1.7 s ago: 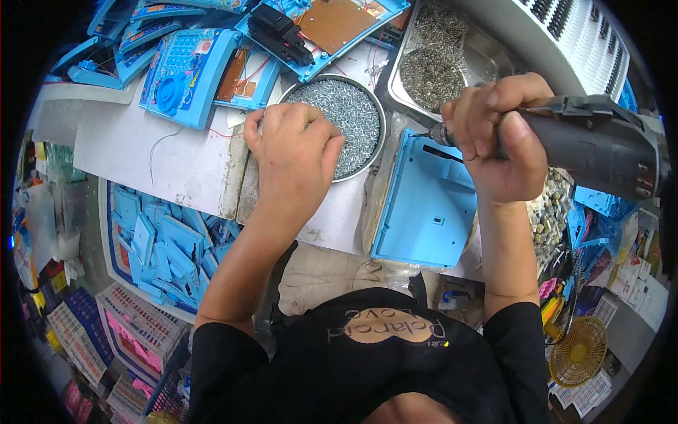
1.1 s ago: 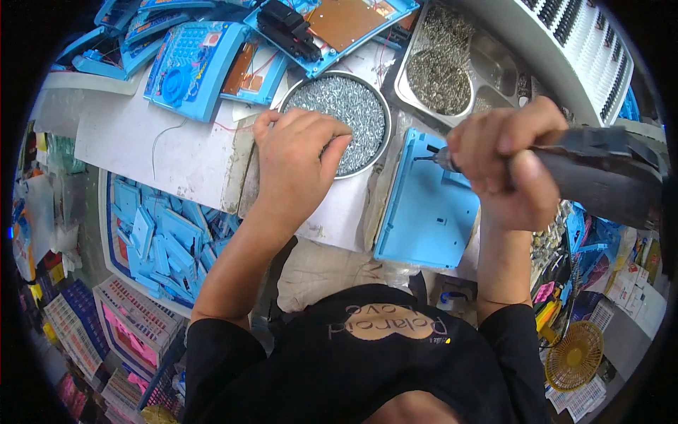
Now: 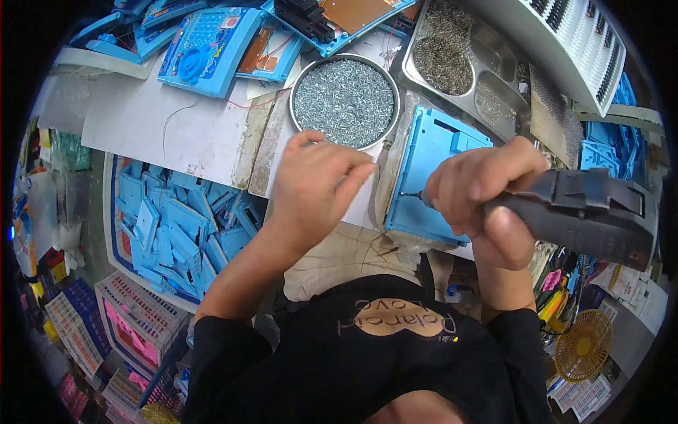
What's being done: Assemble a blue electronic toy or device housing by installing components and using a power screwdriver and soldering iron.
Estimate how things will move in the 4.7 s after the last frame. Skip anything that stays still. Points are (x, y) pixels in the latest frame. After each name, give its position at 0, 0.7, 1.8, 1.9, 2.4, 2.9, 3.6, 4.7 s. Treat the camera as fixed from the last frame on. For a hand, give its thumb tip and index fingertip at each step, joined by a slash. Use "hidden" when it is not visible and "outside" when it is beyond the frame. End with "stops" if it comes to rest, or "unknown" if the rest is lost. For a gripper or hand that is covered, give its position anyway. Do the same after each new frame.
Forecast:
gray power screwdriver: (551, 212) (556, 226) (572, 238) (564, 223) (549, 259) (602, 237) (590, 198) (567, 62)
closed blue toy housing: (436, 175) (436, 175) (436, 175) (436, 175) (436, 175) (344, 152) outside outside
open blue housing with circuit board: (341, 15) (341, 15) (341, 15) (341, 15) (341, 15) (341, 15) (341, 15) (426, 172)
left hand: (376, 178)/(363, 176) (392, 208)/(391, 200) (431, 198)/(461, 179) (428, 199)/(457, 179) (432, 201)/(454, 183) (278, 162)/(251, 127) (304, 73)/(288, 53) (384, 176)/(408, 165)
right hand: (492, 222)/(482, 185) (501, 277)/(493, 219) (579, 232)/(573, 200) (571, 216)/(565, 189) (542, 239)/(539, 221) (623, 267)/(623, 242) (609, 217)/(604, 170) (476, 184)/(488, 160)

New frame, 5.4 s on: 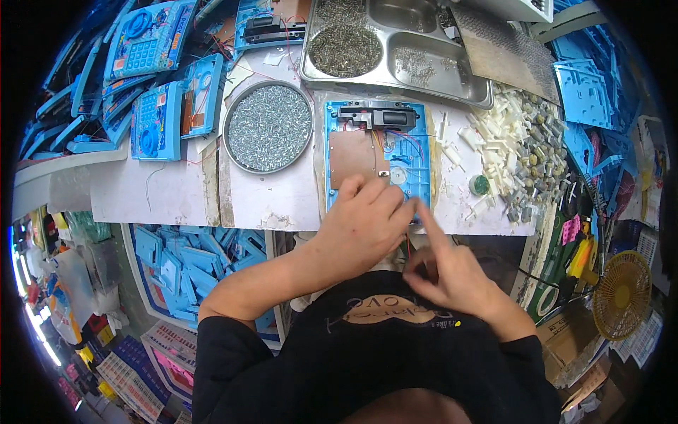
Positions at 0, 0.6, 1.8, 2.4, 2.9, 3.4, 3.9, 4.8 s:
left hand: (396, 236)/(412, 206) (328, 236)/(320, 237) (336, 240)/(338, 229) (335, 236)/(337, 222) (335, 233)/(336, 220) (333, 235)/(338, 216) (442, 65)/(441, 61) (458, 104)/(454, 97)
right hand: (410, 283)/(421, 202) (356, 235)/(346, 208) unknown

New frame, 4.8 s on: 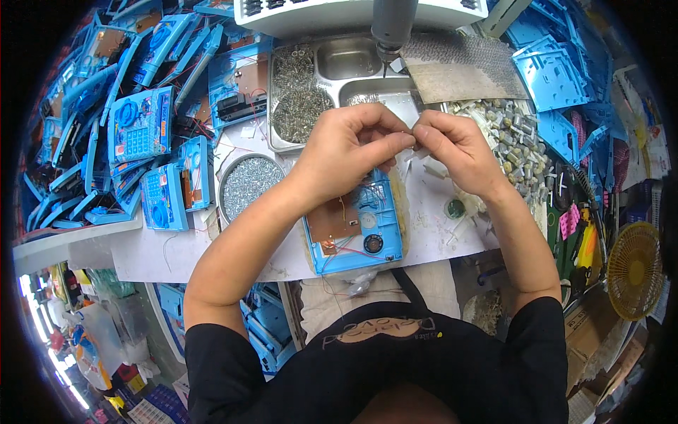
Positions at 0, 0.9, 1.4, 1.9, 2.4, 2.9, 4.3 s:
white plastic bracket: hidden (450, 147) (447, 166) (438, 174) (453, 155) (414, 269) (450, 232)
small metal spring: (412, 134) (410, 145) (403, 153) (396, 157) (384, 209) (372, 259) hidden
left hand: (405, 143)/(402, 136) (399, 154)/(397, 140) (389, 126)/(372, 174) (380, 130)/(367, 160) (356, 215)/(338, 217) (361, 250)/(367, 255) (385, 212)/(385, 206)
right hand: (416, 134)/(413, 146) (424, 151)/(421, 151) (415, 162)/(419, 151) (412, 157)/(418, 145) (421, 165)/(416, 147) (379, 280)/(376, 259) (447, 246)/(446, 221)

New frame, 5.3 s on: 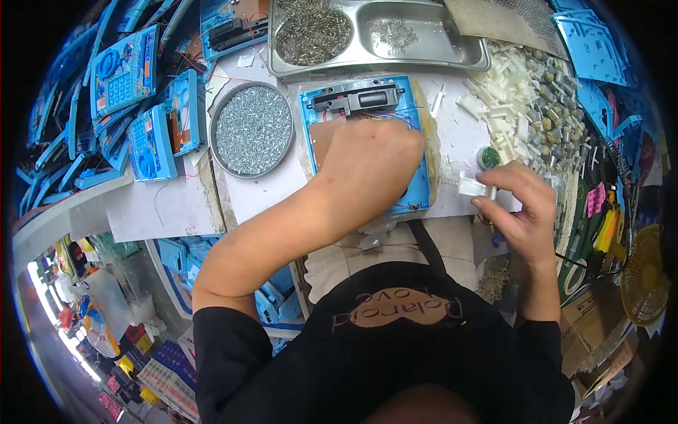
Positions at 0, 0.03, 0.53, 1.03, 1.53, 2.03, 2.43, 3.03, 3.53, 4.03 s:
white plastic bracket: (476, 189) (478, 189) (415, 162) (402, 160) stops
small silver motor: hidden hidden hidden hidden hidden (518, 122) (458, 137) (545, 146) (546, 149) (511, 160)
left hand: (405, 156)/(404, 148) (405, 155)/(404, 147) (364, 150)/(363, 145) (372, 151)/(369, 146) (355, 157)/(354, 153) (398, 119)/(404, 93) (430, 139)/(431, 129) (511, 112)/(504, 103) outside (486, 46)/(486, 40)
right hand: (474, 197)/(482, 179) (476, 198)/(484, 180) (430, 174)/(424, 152) (412, 174)/(409, 153) (443, 151)/(456, 105) (523, 140)/(525, 120) (462, 155)/(463, 121) (523, 159)/(553, 125) (530, 164)/(552, 130) (514, 179)/(511, 149)

